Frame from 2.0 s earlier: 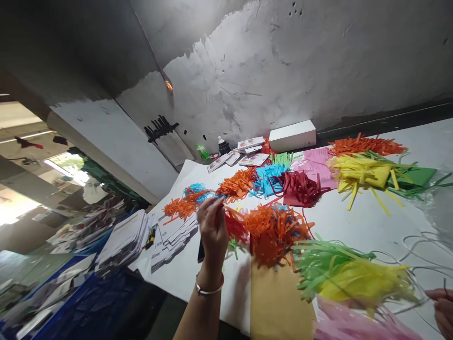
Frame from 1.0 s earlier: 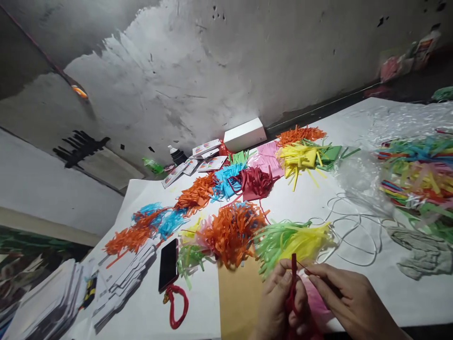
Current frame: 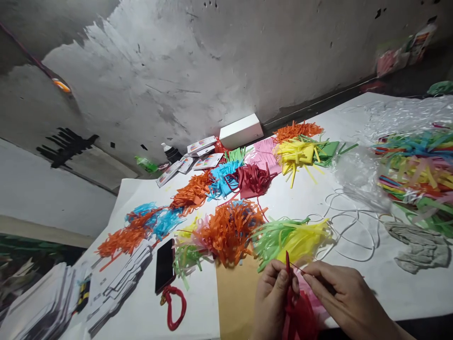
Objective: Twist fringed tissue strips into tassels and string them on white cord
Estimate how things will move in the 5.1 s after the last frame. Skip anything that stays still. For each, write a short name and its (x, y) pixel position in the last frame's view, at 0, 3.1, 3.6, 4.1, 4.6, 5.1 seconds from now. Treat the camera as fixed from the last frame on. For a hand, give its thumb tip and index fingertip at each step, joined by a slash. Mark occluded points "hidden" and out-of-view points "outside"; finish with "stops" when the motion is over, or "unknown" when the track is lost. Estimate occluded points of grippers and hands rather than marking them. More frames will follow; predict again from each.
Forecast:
dark red tissue tassel: (297, 312) (314, 192) stops
blue tissue tassel: hidden (244, 223) (247, 226) (257, 197) (300, 257) (301, 261)
left hand: (286, 269)/(287, 278) (196, 228)/(202, 229) (242, 216)/(243, 214) (249, 190)/(246, 196) (291, 250)/(288, 255) (278, 255)/(272, 240)

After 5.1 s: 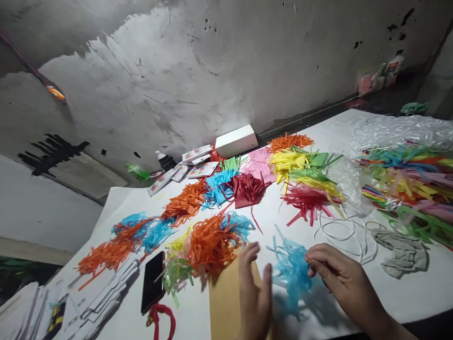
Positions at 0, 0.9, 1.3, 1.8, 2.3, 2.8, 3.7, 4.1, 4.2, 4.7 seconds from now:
blue tissue tassel: (294, 269) (294, 314) (298, 305) (296, 304) (296, 301) (309, 313) (309, 313) (307, 314) (307, 315) (305, 305)
left hand: (272, 264)/(266, 249) (285, 273)/(288, 276) (287, 274)/(285, 276) (288, 276)/(286, 278) (286, 274)/(286, 277) (302, 287)/(302, 295) (302, 289)/(295, 286) (301, 286)/(297, 286) (300, 286)/(297, 287) (305, 296)/(307, 293)
right hand: (309, 260)/(306, 270) (306, 277)/(298, 281) (307, 281)/(298, 282) (308, 280)/(300, 282) (309, 280)/(302, 283) (305, 273)/(301, 282) (311, 281)/(302, 275) (320, 293)/(306, 289) (321, 294)/(305, 291) (308, 284)/(300, 274)

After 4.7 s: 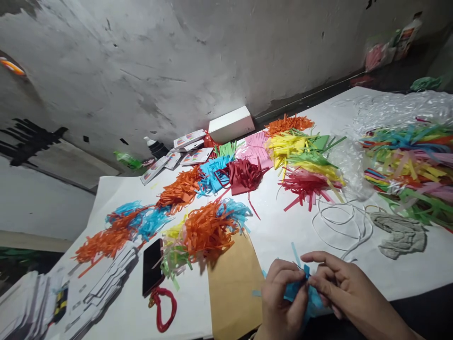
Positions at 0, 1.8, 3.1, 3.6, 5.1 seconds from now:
blue tissue tassel: (303, 293) (297, 276) (310, 237) stops
orange tissue tassel: hidden (229, 234) (286, 272) (279, 275) (295, 206)
white cord with needle: (343, 225) (331, 227) (337, 224) (336, 224) hidden
left hand: (302, 282)/(305, 280) (223, 233)/(225, 237) (286, 268)/(287, 269) (290, 278)/(296, 271) (180, 274)/(190, 267)
right hand: (306, 270)/(297, 260) (297, 279)/(286, 281) (306, 274)/(299, 279) (298, 267)/(288, 254) unknown

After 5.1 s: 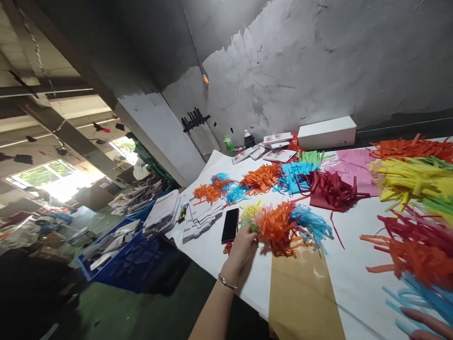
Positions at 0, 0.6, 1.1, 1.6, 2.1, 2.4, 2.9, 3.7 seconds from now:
green tissue tassel: (253, 229) (264, 233) outside outside (394, 339) outside outside outside
left hand: (252, 241)/(260, 242) (270, 249)/(267, 247) outside/(404, 334) (426, 338)/(404, 331) (415, 338)/(412, 337) (418, 335)/outside outside outside

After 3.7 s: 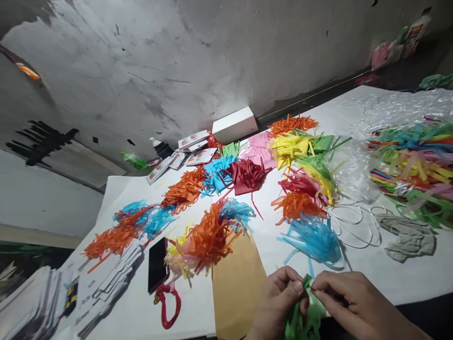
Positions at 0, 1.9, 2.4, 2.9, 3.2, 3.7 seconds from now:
green tissue tassel: (304, 314) (283, 269) stops
yellow tissue tassel: (178, 254) (172, 264) (140, 241) (229, 250) (255, 253) (286, 279)
pink tissue tassel: (184, 260) (184, 260) (184, 260) (195, 262) (214, 256) (236, 265)
white cord with needle: (355, 226) hidden hidden (339, 237) (349, 233) (351, 231)
left hand: (299, 281)/(297, 287) (171, 250)/(170, 242) (125, 252)/(127, 244) (223, 265)/(228, 251) (235, 258)/(244, 244) (282, 271)/(295, 268)

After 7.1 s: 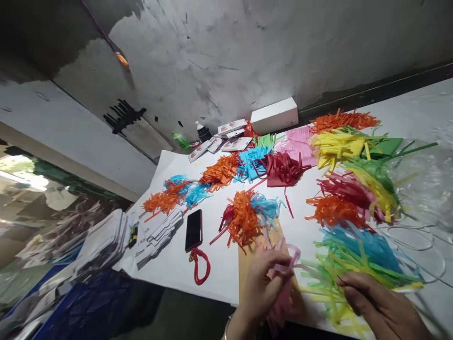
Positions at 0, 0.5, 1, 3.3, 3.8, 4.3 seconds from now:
pink tissue tassel: (282, 283) (324, 308) (329, 308) hidden hidden (332, 251)
dark red tissue tassel: (227, 218) (227, 218) (227, 218) (223, 218) (191, 202) (311, 291)
white cord with needle: (421, 247) (433, 251) (439, 251) hidden hidden hidden
left hand: (290, 269)/(291, 263) (327, 294)/(318, 289) (323, 288)/(322, 283) (234, 233)/(241, 227) (186, 212)/(187, 205) (294, 267)/(303, 264)
right hand: (344, 290)/(337, 285) (351, 266)/(342, 261) (348, 294)/(335, 290) unknown

